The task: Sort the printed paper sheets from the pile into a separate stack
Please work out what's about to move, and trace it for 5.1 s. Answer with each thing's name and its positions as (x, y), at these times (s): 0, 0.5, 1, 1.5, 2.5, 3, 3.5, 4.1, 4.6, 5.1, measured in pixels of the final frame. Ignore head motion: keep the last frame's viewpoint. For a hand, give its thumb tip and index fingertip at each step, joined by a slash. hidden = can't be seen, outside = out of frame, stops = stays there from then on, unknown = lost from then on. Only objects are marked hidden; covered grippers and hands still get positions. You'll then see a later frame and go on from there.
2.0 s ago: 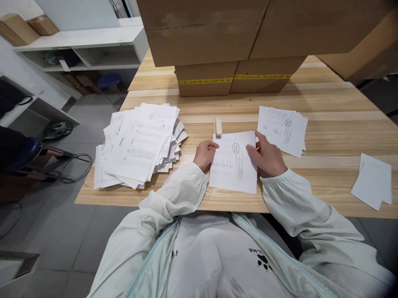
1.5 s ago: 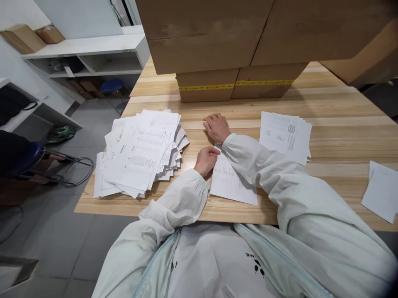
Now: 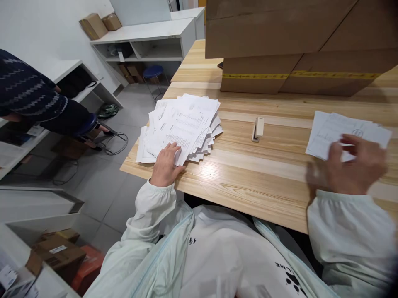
white paper set with printed columns: (188, 127) (181, 129) (180, 136) (176, 134) (251, 159) (257, 162) (256, 161) (257, 165) (254, 159) (259, 160)
left hand: (183, 165)/(181, 148) (177, 156)/(178, 157) (193, 157)/(185, 148) (191, 152)/(185, 143) (241, 146)/(220, 123) (243, 151)/(224, 127) (242, 151)/(224, 129) (242, 153)/(229, 130) (240, 149)/(217, 128) (225, 140)/(228, 132)
right hand: (250, 147)/(245, 139) (200, 140)/(196, 142) (201, 137)/(201, 136) (193, 137)/(196, 137) (274, 150)/(268, 141) (279, 149)/(287, 134) (283, 148)/(294, 133) (291, 143)/(292, 139) (281, 150)/(280, 148) (275, 156)/(275, 155)

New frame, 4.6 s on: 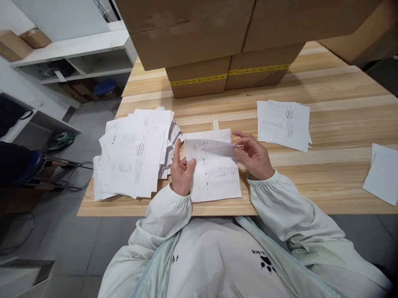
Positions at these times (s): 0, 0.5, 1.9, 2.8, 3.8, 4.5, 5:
white paper set with printed columns: (212, 166) (218, 165) (231, 145) (234, 164) (233, 168) (226, 175) (261, 149)
left hand: (197, 158)/(175, 140) (181, 153)/(186, 142) (213, 160)/(211, 150) (217, 160)/(204, 133) (216, 163)/(220, 158) (208, 176)/(209, 172) (203, 188)/(201, 181)
right hand: (233, 150)/(233, 146) (229, 157)/(230, 154) (230, 162)/(231, 148) (244, 157)/(249, 143) (217, 110)/(214, 106) (256, 141)/(248, 142) unknown

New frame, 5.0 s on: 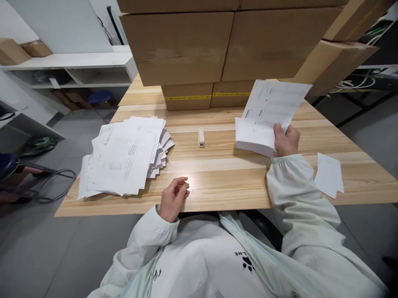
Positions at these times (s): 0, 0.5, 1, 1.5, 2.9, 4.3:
white paper set with printed columns: (239, 154) (265, 136) stops
white paper set with oval stamp and text: (124, 156) (124, 156) (125, 157) (129, 156) (165, 159) (202, 157)
left hand: (188, 184)/(187, 180) (160, 192)/(162, 190) (136, 189)/(135, 178) (142, 190)/(140, 178) (180, 180)/(187, 176) (179, 155)/(177, 154)

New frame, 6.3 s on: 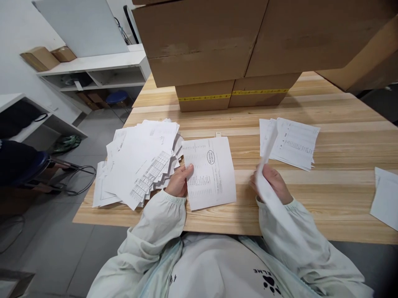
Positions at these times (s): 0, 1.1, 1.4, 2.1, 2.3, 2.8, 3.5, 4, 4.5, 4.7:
white paper set with oval stamp and text: (210, 172) (230, 171) (229, 171) (238, 175) (237, 175) (238, 182) (235, 180) (233, 183) (232, 192) (233, 195)
left hand: (196, 163)/(198, 163) (213, 172)/(209, 166) (212, 171)/(213, 164) (218, 180)/(213, 168) (217, 177)/(209, 158) (216, 173)/(220, 170) (218, 170)/(220, 166) (217, 170)/(219, 165) (219, 178)/(220, 173) (219, 178)/(220, 173)

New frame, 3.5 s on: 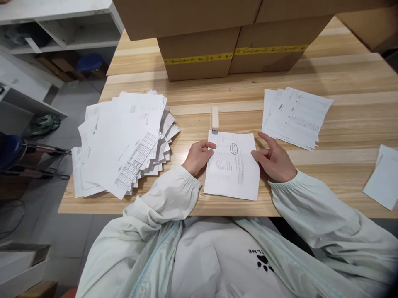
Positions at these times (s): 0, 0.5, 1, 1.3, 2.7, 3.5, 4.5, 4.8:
white paper set with oval stamp and text: (232, 165) (229, 168) (230, 180) (230, 182) (293, 124) stops
white paper set with grid table: (123, 145) (123, 145) (123, 145) (123, 145) (123, 145) (125, 149) (179, 170) (179, 169)
left hand: (213, 154)/(215, 149) (212, 153)/(215, 147) (214, 162)/(215, 157) (214, 162)/(215, 157) (143, 177)/(136, 161) (126, 183)/(129, 170) (188, 189)/(190, 193) (187, 190)/(191, 193)
right hand: (252, 153)/(256, 133) (206, 101)/(202, 110) (201, 115)/(201, 123) (197, 121)/(195, 123) (265, 135)/(262, 112) (182, 177)/(176, 173) (203, 162)/(192, 146) (203, 164)/(192, 146)

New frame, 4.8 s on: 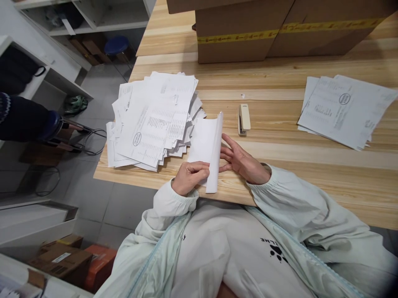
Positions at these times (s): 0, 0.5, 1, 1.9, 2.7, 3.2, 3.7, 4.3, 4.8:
white paper set with grid table: (206, 151) (212, 153) (223, 152) (240, 158) (250, 154) (269, 135) (264, 146) (271, 142) (270, 134)
left hand: (211, 172)/(215, 176) (205, 165)/(211, 168) (217, 170)/(221, 169) (213, 148)/(217, 141) (219, 143)/(226, 146) (227, 150)/(236, 147) (239, 149)/(236, 141) (243, 146)/(240, 145) (241, 139)/(236, 138)
right hand: (232, 148)/(218, 131) (229, 152)/(241, 123) (233, 153)/(229, 160) (261, 168)/(250, 170) (260, 141)/(267, 148) (268, 149)/(275, 133) unknown

